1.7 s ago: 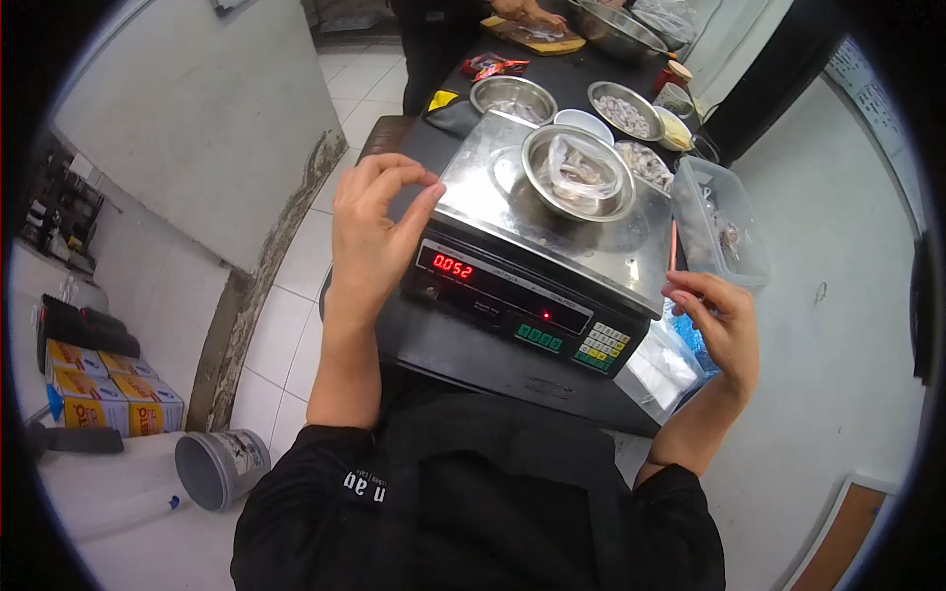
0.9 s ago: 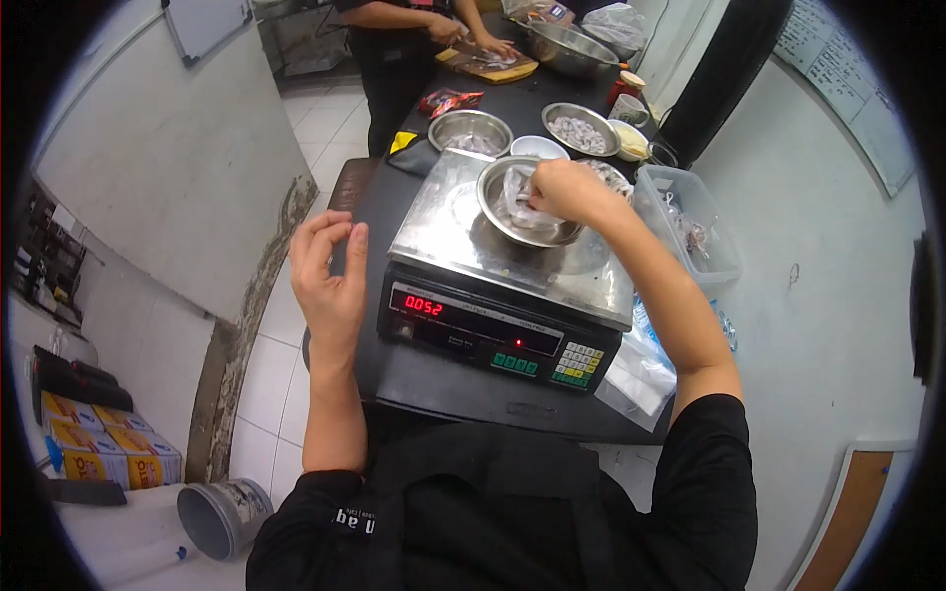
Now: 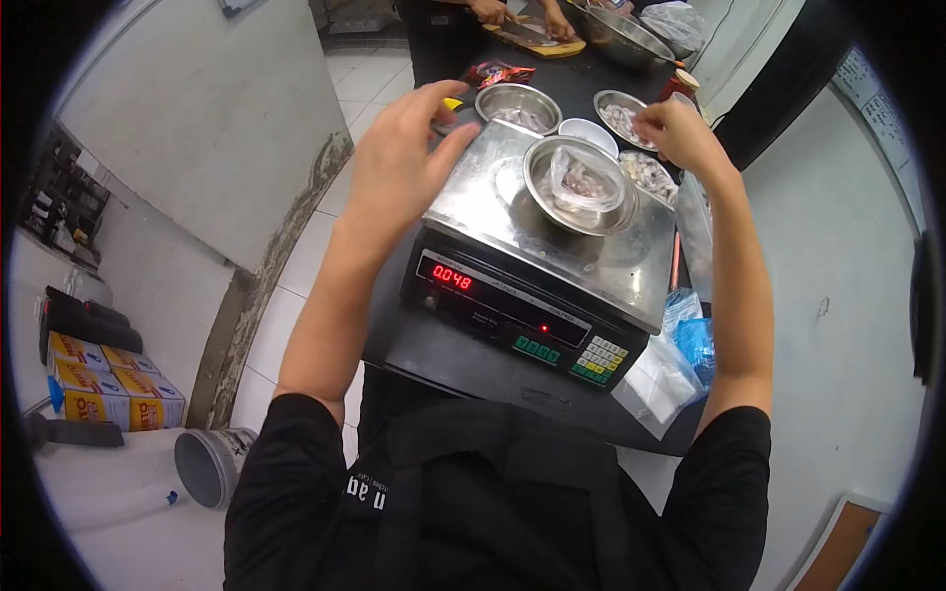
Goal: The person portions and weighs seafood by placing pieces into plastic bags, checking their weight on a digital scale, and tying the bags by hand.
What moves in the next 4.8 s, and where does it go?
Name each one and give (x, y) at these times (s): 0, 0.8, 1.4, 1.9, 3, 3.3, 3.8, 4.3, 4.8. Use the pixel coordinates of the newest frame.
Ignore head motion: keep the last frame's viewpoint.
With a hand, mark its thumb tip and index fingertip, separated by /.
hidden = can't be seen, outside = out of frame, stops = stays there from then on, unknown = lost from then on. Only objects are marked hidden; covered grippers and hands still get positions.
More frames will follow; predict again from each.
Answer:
clear plastic bag of squid: (584, 180) (590, 185) (600, 172) (597, 168) (591, 123) (605, 123) (618, 154) (603, 165) (603, 159)
left hand: (469, 125)/(458, 98) (569, 158)/(546, 140) (585, 146)/(572, 125) (615, 70)/(599, 50) (556, 151)/(592, 163) (582, 168)/(618, 188) (488, 153)/(493, 139) (444, 124)/(434, 106) (387, 106)/(359, 82)
right hand: (637, 126)/(638, 121) (625, 173)/(627, 161) (626, 144)/(632, 145) (595, 113)/(623, 68) (618, 41)/(601, 44) (624, 20)/(608, 22) (629, 78)/(617, 70) (618, 127)/(622, 68) (800, 181)/(816, 79)

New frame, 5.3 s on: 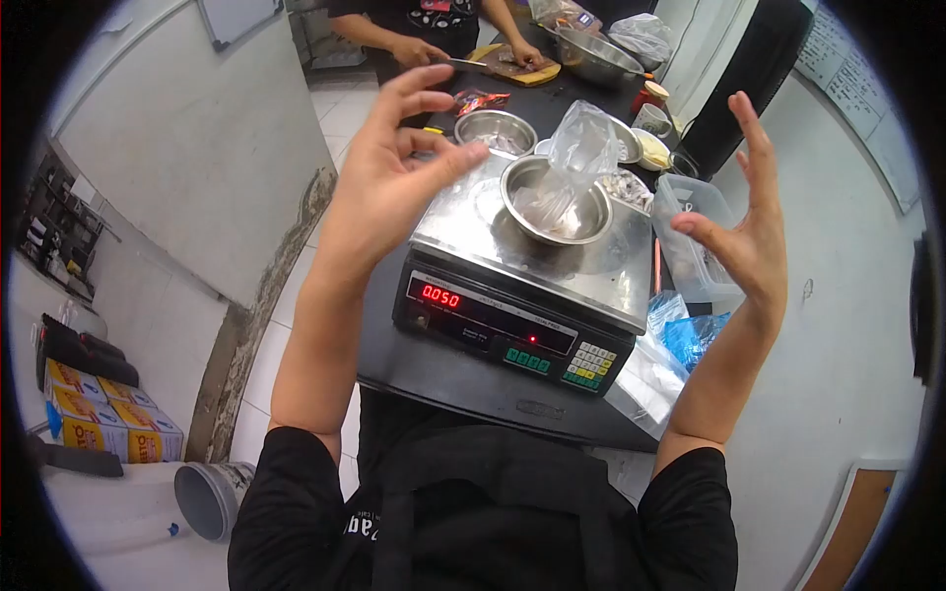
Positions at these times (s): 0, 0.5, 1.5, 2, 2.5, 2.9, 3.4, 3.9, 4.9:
clear plastic bag of squid: (572, 170) (572, 170) (611, 255) (602, 339) (602, 338) (535, 363) (527, 367) (490, 370) (543, 363)
left hand: (488, 154)/(442, 74) (466, 145)/(464, 52) (618, 306)/(615, 282) (610, 341)/(616, 319) (591, 363)/(583, 345) (527, 378)/(509, 362) (522, 378)/(513, 368) (471, 378)/(469, 362) (518, 351)/(521, 351)
right hand: (662, 229)/(738, 102) (610, 226)/(688, 87) (639, 120)/(680, 132) (670, 245)/(684, 233) (827, 289)/(795, 291) (548, 387)/(549, 335) (557, 391)/(559, 317) (515, 380)/(523, 360) (542, 406)/(556, 396)

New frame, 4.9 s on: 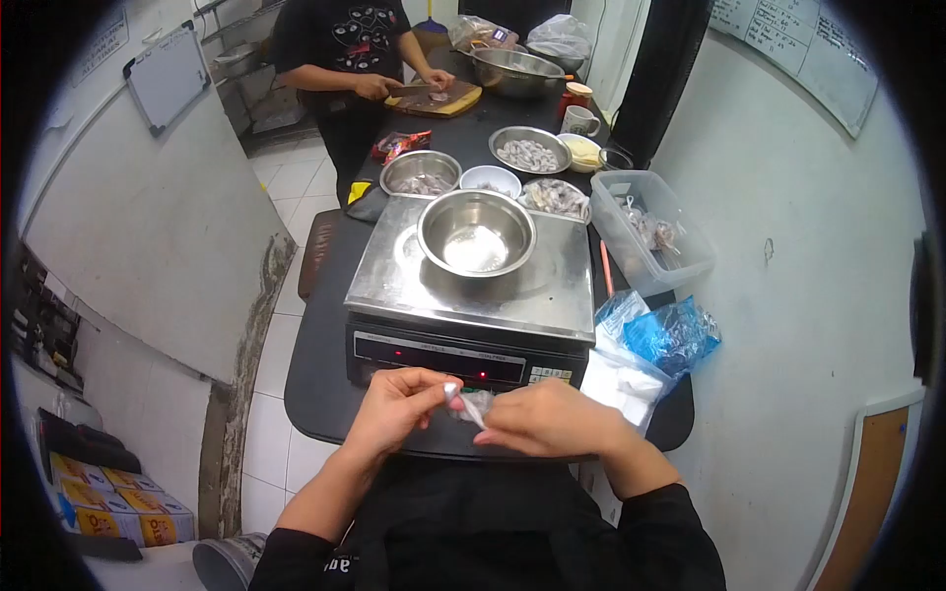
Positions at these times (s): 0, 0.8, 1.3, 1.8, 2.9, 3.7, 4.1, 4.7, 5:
clear plastic bag of squid: (471, 405) (607, 389) (598, 379) (661, 235) stops
clear plastic bag: hidden hidden hidden hidden (618, 370) (667, 344) (649, 357) (638, 370) (617, 376)
left hand: (455, 394)/(461, 393) (540, 410)/(564, 357) (519, 370)/(548, 312) (489, 308)/(495, 262) (561, 354)/(564, 336) (623, 384)/(610, 328) (600, 354)/(602, 337) (580, 341)/(576, 296) (592, 362)/(601, 366)
right hand: (486, 444)/(501, 431) (550, 419)/(542, 362) (605, 381)/(608, 364) (679, 249)/(686, 231) (642, 355)/(645, 349) (714, 350)/(703, 350) (708, 355)/(695, 359) (686, 377)/(688, 374) (661, 388)/(685, 381)

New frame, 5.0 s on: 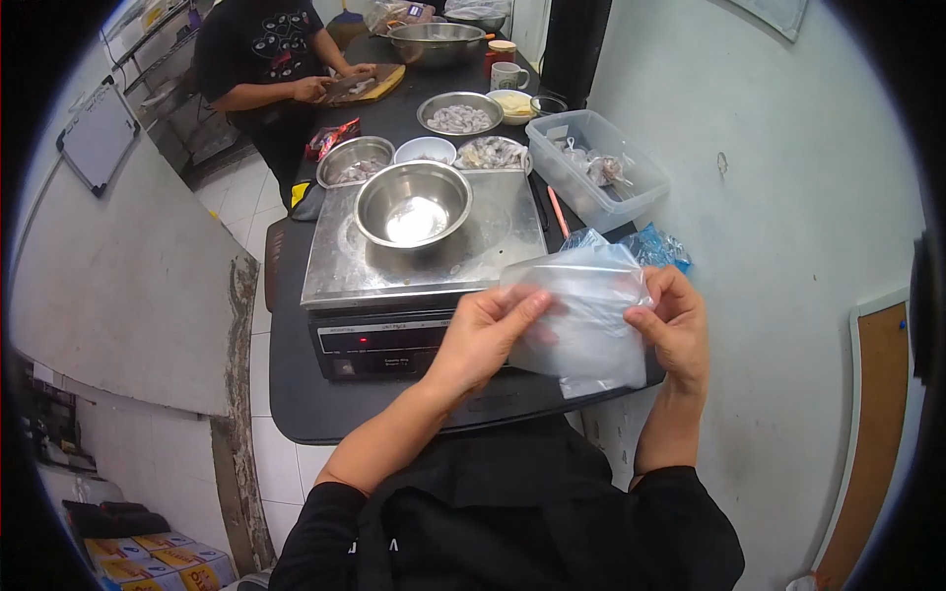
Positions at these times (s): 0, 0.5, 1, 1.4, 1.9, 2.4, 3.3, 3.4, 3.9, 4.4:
clear plastic bag: (576, 313) (567, 314) (526, 269) (483, 289) (505, 297) (502, 315) (415, 203) (411, 199) (416, 205) (420, 213)
left hand: (547, 304)/(559, 306) (504, 296)/(509, 298) (514, 290)/(512, 283) (485, 283)/(480, 275) (461, 301)/(463, 277) (459, 321)/(456, 284) (387, 216)/(369, 169) (387, 211)/(363, 168) (395, 213)/(381, 181) (405, 220)/(405, 205)
right hand: (625, 317)/(650, 305) (618, 300)/(637, 284) (544, 319)/(555, 308) (568, 353)/(568, 272) (574, 322)/(575, 315) (565, 311)/(552, 308) (469, 190)/(455, 185) (457, 183)/(449, 177) (431, 185)/(413, 173) (436, 212)/(425, 212)

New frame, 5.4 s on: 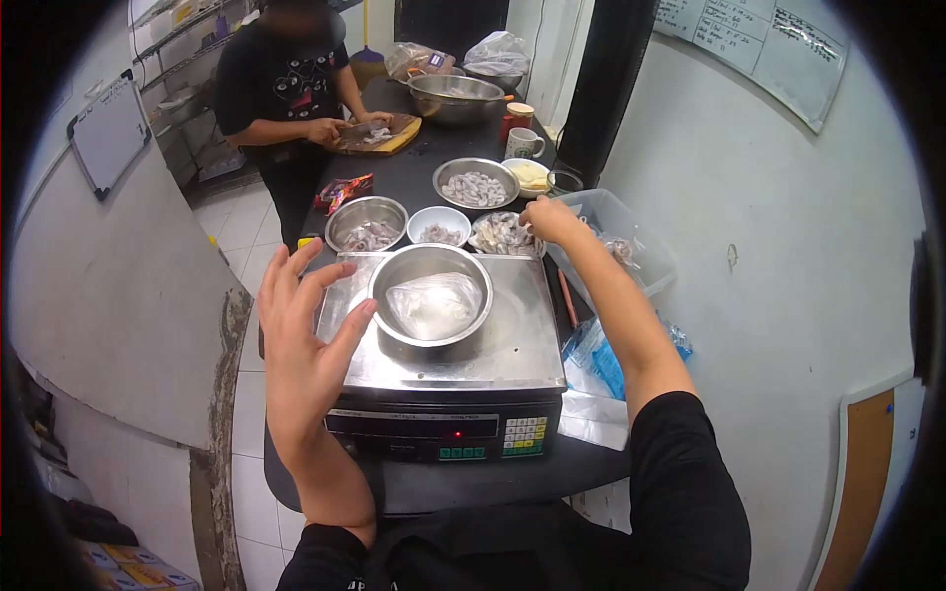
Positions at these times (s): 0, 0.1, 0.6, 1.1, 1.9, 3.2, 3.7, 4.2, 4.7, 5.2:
squid piece with tentacles: hidden hidden (537, 244) (528, 210) (464, 179) (425, 286) (437, 313) stops
left hand: (368, 307)/(345, 274) (371, 303)/(348, 276) (386, 299)/(374, 292) (402, 299)/(387, 291) (401, 297)/(385, 285) (397, 275)/(394, 269) (372, 288)/(365, 265) (397, 305)/(407, 295) (365, 302)/(365, 271) (385, 311)/(375, 275)
right hand: (535, 230)/(523, 226) (532, 234)/(518, 228) (530, 223)/(528, 224) (533, 196)/(522, 192) (485, 134)/(464, 132) (438, 284)/(414, 284) (453, 230)/(446, 226) (466, 292)/(459, 287) (479, 217)/(469, 205) (486, 191)/(488, 185)

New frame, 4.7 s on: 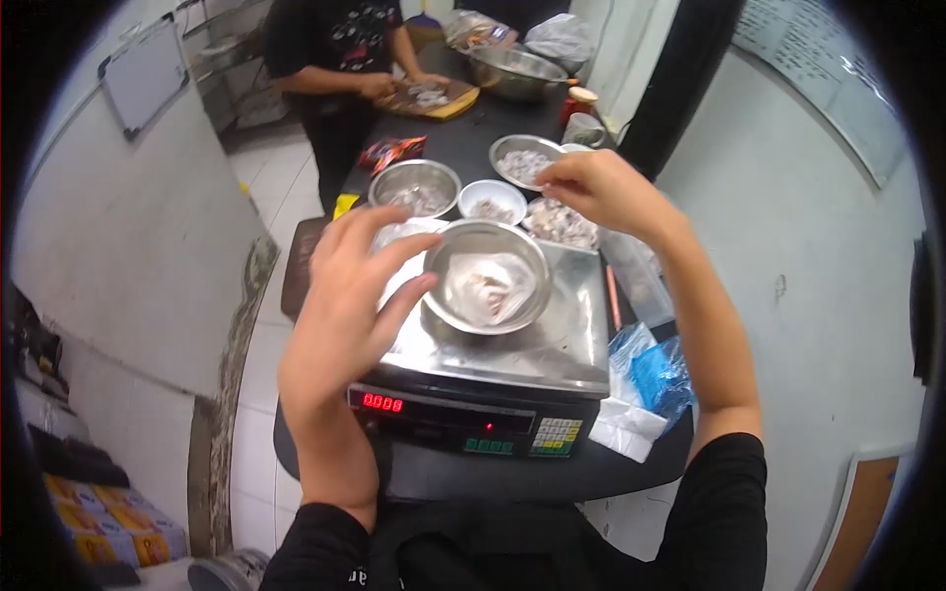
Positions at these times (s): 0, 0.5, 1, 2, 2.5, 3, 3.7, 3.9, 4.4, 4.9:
white squid ring: hidden hidden (545, 159) (553, 143) (495, 262) (483, 282) stops
small squid scrap: hidden hidden hidden hidden hidden hidden hidden hidden (484, 219) (504, 193)
left hand: (426, 280)/(431, 243) (444, 292)/(438, 249) (461, 285)/(453, 252) (447, 277)/(459, 253) (453, 285)/(459, 279) (422, 259)/(410, 223) (449, 300)/(435, 243) (451, 303)/(436, 247) unknown
right hand: (553, 201)/(543, 186) (545, 173)/(546, 167) (544, 158)/(542, 156) (554, 137)/(557, 136) (505, 255)/(499, 248) (534, 179)/(530, 179) (501, 205)/(494, 198) (494, 212)/(483, 204) (493, 221)/(491, 216) (499, 189)/(500, 188)

